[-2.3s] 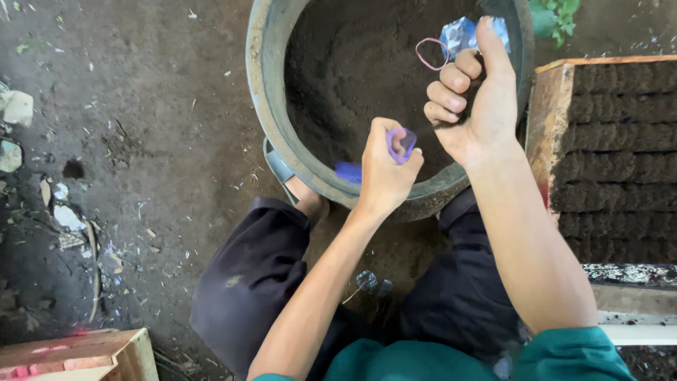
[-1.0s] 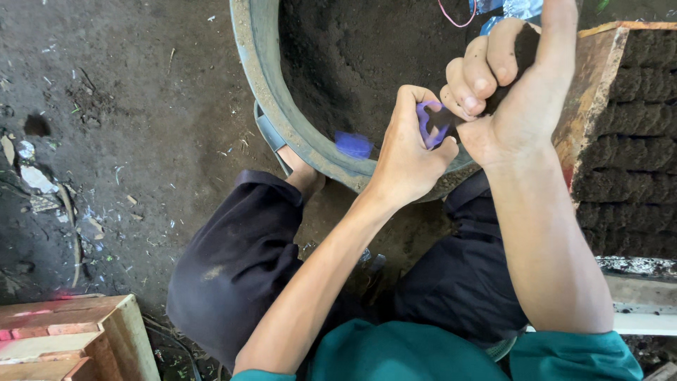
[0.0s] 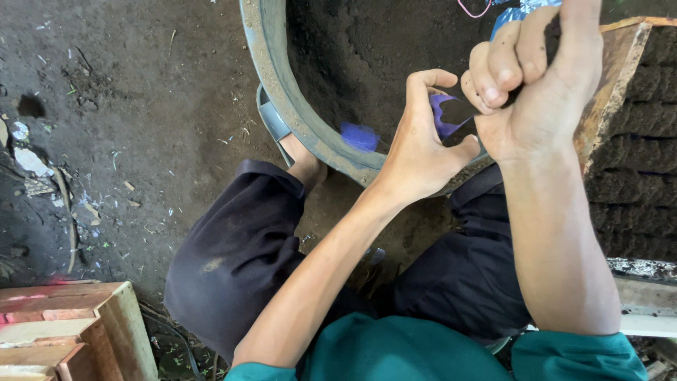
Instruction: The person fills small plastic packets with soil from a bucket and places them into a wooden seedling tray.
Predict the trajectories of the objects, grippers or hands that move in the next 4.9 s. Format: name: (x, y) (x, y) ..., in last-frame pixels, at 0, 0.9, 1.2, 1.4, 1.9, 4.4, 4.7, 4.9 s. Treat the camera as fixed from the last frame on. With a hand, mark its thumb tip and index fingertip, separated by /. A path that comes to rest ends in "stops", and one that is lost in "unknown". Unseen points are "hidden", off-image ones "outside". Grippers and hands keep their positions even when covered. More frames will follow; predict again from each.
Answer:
small purple plastic packet: (450, 116) (452, 125) (452, 118) (452, 109) (441, 93) hidden hidden hidden
left hand: (471, 142)/(450, 84) (458, 155)/(467, 109) (459, 143)/(462, 91) (467, 134)/(455, 78) (410, 70)/(435, 61) (436, 60)/(411, 23) (407, 70)/(445, 101) (362, 109)/(356, 4)
right hand: outside/(545, 85) outside/(543, 82) outside/(539, 84) (600, 2)/(541, 79) (498, 42)/(454, 68) unknown

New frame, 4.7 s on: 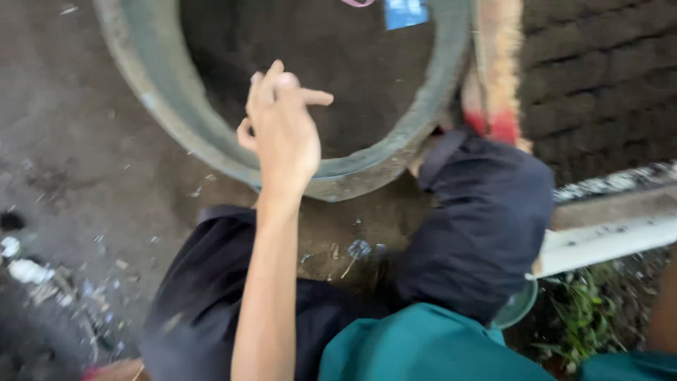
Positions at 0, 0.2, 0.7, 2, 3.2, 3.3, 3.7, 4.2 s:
small purple plastic packet: hidden hidden (312, 150) (319, 102) (304, 139) (287, 135) (295, 134) (279, 118)
left hand: (286, 91)/(341, 102) (271, 135)/(223, 49) (263, 121)/(220, 53) (305, 94)/(316, 88) (305, 111)/(310, 111) (306, 113)/(310, 112) (285, 157)/(284, 112) (302, 112)/(287, 110)
right hand: (607, 108)/(629, 87) (405, 117)/(378, 97) (305, 138)/(319, 138) (434, 68)/(385, 61) (342, 157)/(304, 124) (347, 165)/(299, 130) (360, 179)/(295, 127) (275, 8)/(297, 9)

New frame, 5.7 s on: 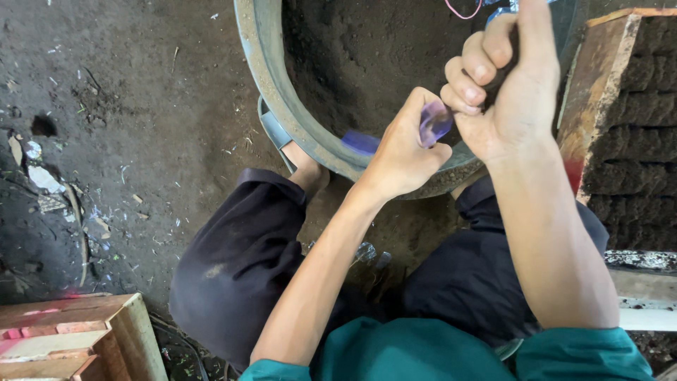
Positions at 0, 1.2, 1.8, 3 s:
left hand: (436, 151)/(439, 123) (427, 112)/(439, 86) (434, 120)/(431, 85) (397, 80)/(437, 85)
right hand: outside/(508, 67) outside/(514, 75) (533, 1)/(509, 77) (501, 20)/(484, 80)

